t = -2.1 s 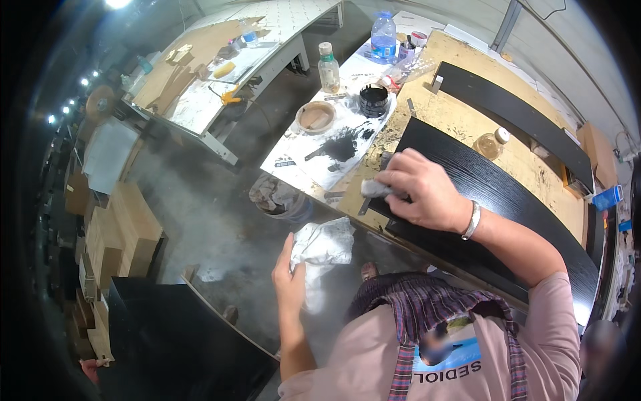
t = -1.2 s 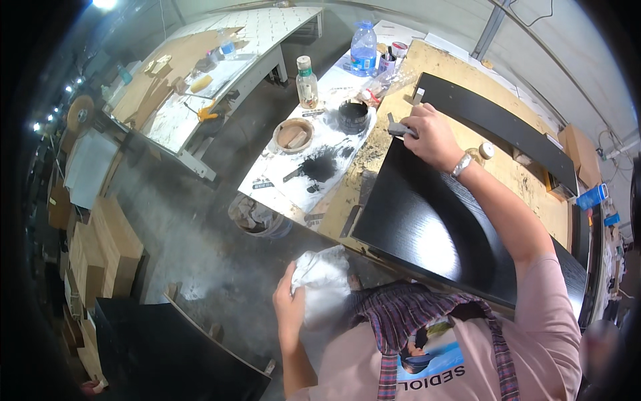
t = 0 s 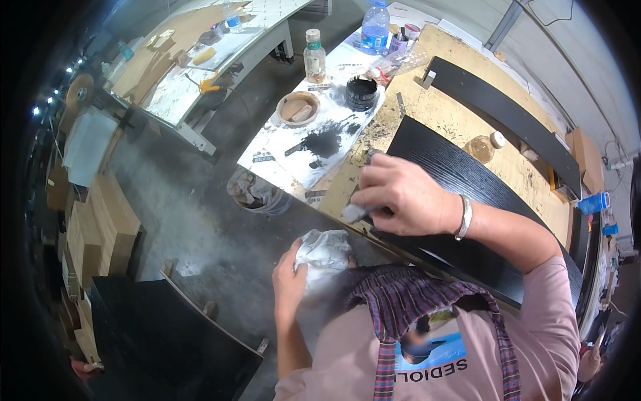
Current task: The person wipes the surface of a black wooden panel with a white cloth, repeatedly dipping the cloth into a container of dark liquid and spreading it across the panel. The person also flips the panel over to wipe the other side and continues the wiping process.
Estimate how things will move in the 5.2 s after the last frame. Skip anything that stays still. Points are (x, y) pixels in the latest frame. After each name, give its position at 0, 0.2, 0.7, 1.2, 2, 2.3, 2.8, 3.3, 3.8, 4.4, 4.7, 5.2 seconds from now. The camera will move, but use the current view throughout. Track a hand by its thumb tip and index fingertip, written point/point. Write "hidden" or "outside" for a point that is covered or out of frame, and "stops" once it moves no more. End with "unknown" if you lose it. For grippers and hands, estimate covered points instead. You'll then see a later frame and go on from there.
stained white cloth: (324, 257) (325, 260) (322, 258) (380, 194) (349, 179) (432, 160) (415, 113) (413, 116) (408, 115) (360, 102) (311, 151) (303, 157)
small grey sanding block: (357, 211) (372, 164) (423, 94) (479, 141) (473, 140) (476, 141) (471, 135) (467, 137) (465, 138) (463, 136) (398, 114) (439, 137)
left hand: (301, 264)/(297, 241) (301, 266)/(299, 242) (297, 264)/(293, 240) (364, 221)/(388, 196) (330, 202)/(349, 172) (422, 170)/(431, 158) (408, 120)/(415, 110) (414, 140)/(411, 120) (408, 140)/(405, 116) (349, 118)/(355, 92) (299, 161)/(303, 134) (291, 164)/(296, 140)
right hand: (379, 211)/(362, 203) (391, 168)/(376, 157) (430, 99)/(427, 92) (483, 145)/(477, 141) (476, 146)/(471, 142) (480, 148)/(475, 145) (476, 142)/(472, 141) (473, 141)/(467, 140) (472, 145)/(465, 142) (468, 146)/(471, 140) (396, 121)/(406, 121) (435, 147)/(443, 151)

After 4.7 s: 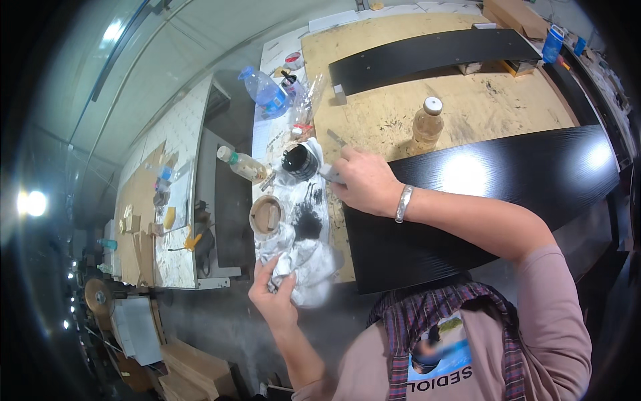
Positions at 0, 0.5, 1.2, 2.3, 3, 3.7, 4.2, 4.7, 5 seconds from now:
stained white cloth: (295, 263) (295, 265) (285, 248) (541, 138) stops
small grey sanding block: (333, 174) (381, 159) (444, 151) (581, 128) (595, 127) (604, 159) (615, 194) stops
left hand: (293, 277)/(280, 255) (292, 277)/(281, 258) (270, 265)/(247, 234) (547, 158)/(549, 137) (545, 155)/(546, 135) (542, 153)/(542, 135) stops
right hand: (336, 182)/(344, 174) (385, 172)/(394, 166) (453, 153)/(460, 156) (582, 130)/(583, 131) (597, 129)/(595, 127) (606, 163)/(604, 157) (615, 198)/(615, 193) stops

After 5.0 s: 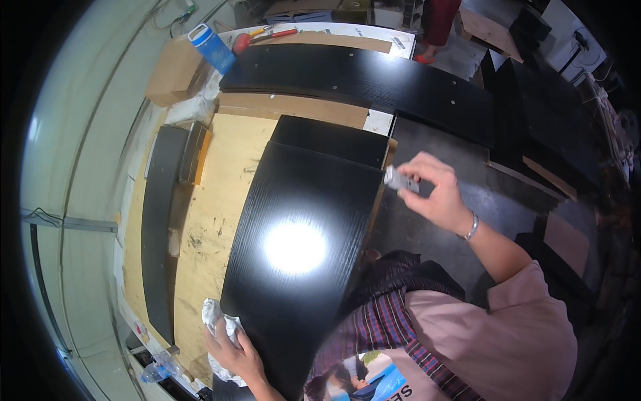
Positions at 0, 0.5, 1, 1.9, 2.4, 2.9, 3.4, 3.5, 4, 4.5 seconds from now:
stained white cloth: (222, 336) (222, 334) (229, 366) outside outside outside outside outside (225, 395) (225, 394)
small grey sanding block: (402, 180) (389, 192) (345, 316) outside outside (304, 388) outside outside outside outside
left hand: (236, 333)/(220, 321) (236, 333)/(220, 320) (245, 366)/(234, 354) outside outside outside outside outside outside outside
right hand: (401, 191)/(400, 175) (389, 202)/(381, 181) (346, 323)/(333, 318) outside outside (308, 400)/outside outside outside (236, 395)/(225, 397) (237, 394)/(227, 396)

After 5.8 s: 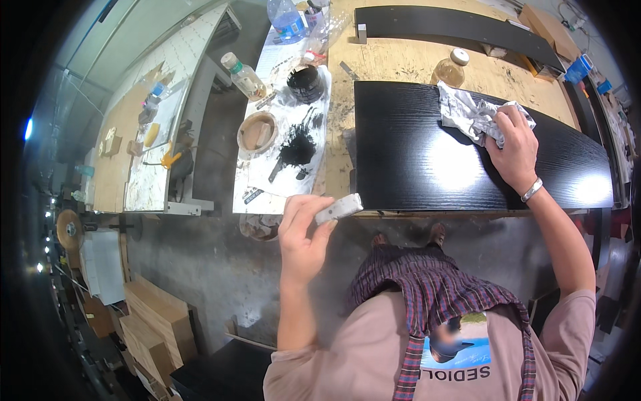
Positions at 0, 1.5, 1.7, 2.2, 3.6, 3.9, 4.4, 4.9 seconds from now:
stained white cloth: (478, 116) hidden (481, 118) (480, 118) (479, 118) (479, 117) (481, 117) (405, 141)
small grey sanding block: (339, 209) (297, 181) stops
thin black-stained scraper blade: (276, 170) (278, 171) (278, 170) (271, 160) (332, 212) (323, 204) (277, 168) (274, 173)
left hand: (332, 221)/(329, 201) (277, 179)/(273, 178) (275, 177)/(272, 178) (262, 175)/(262, 176) (306, 217)/(304, 211) (293, 210)/(292, 203) (268, 183)/(265, 178) (443, 201)/(427, 144)

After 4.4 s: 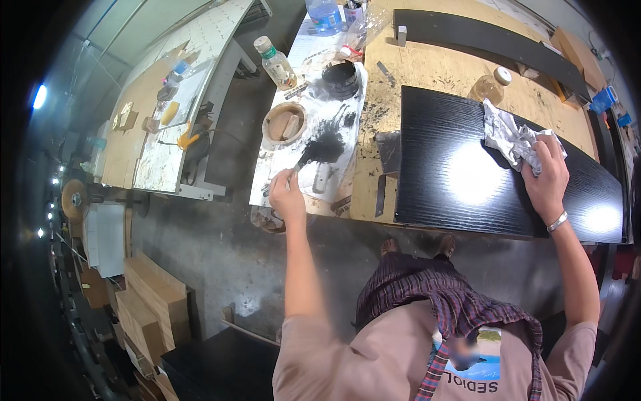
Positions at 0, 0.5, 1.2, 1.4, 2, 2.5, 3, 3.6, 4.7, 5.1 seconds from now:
stained white cloth: (517, 139) (454, 158) (395, 175) (394, 164) (387, 167) (374, 195) (429, 202) (310, 230) (394, 85) (391, 83)
left hand: (291, 177)/(288, 171) (482, 223)/(480, 166) (378, 166)/(358, 162) (370, 163)/(351, 159) (374, 169)/(365, 147) (345, 190)/(322, 177) (335, 241)/(316, 179) (317, 230)/(280, 188) (412, 104)/(391, 92) (406, 102)/(384, 89)
right hand: (530, 162)/(535, 148) (490, 197)/(472, 166) (500, 130)/(482, 113) (499, 131)/(481, 114) (499, 131)/(482, 113) (501, 132)/(484, 116) (505, 158)/(495, 136) (505, 161)/(496, 140) (501, 164)/(494, 145) (501, 164)/(494, 145)

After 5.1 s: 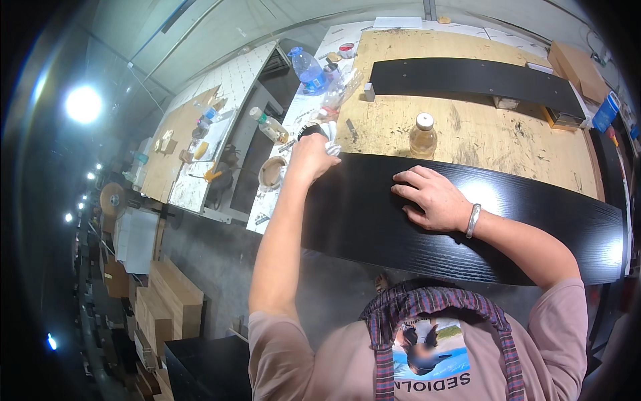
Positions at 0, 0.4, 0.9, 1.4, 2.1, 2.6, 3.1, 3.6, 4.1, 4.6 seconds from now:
stained white cloth: (327, 146) (328, 147) (329, 149) (310, 168) (311, 182) (318, 203) (325, 202) (328, 202) (317, 199) (302, 167)
white-capped bottle of amber liquid: (423, 136) (423, 136) (423, 136) (423, 136) (423, 136) (423, 136) (395, 129) (376, 124) (359, 122) (419, 134)
left hand: (338, 161)/(323, 152) (338, 161)/(323, 152) (338, 166)/(322, 142) (333, 181)/(343, 161) (323, 190)/(335, 177) (308, 190)/(317, 173) (313, 186)/(322, 173) (318, 183)/(326, 173) (305, 182)/(310, 170) (324, 176)/(338, 162)
right hand: (408, 207)/(398, 191) (409, 208)/(397, 191) (409, 208)/(398, 191) (411, 208)/(398, 191) (410, 208)/(399, 191) (431, 142)/(430, 122) (385, 137)/(386, 124) (350, 163)/(351, 155) (357, 136)/(359, 125) (405, 129)/(416, 122)

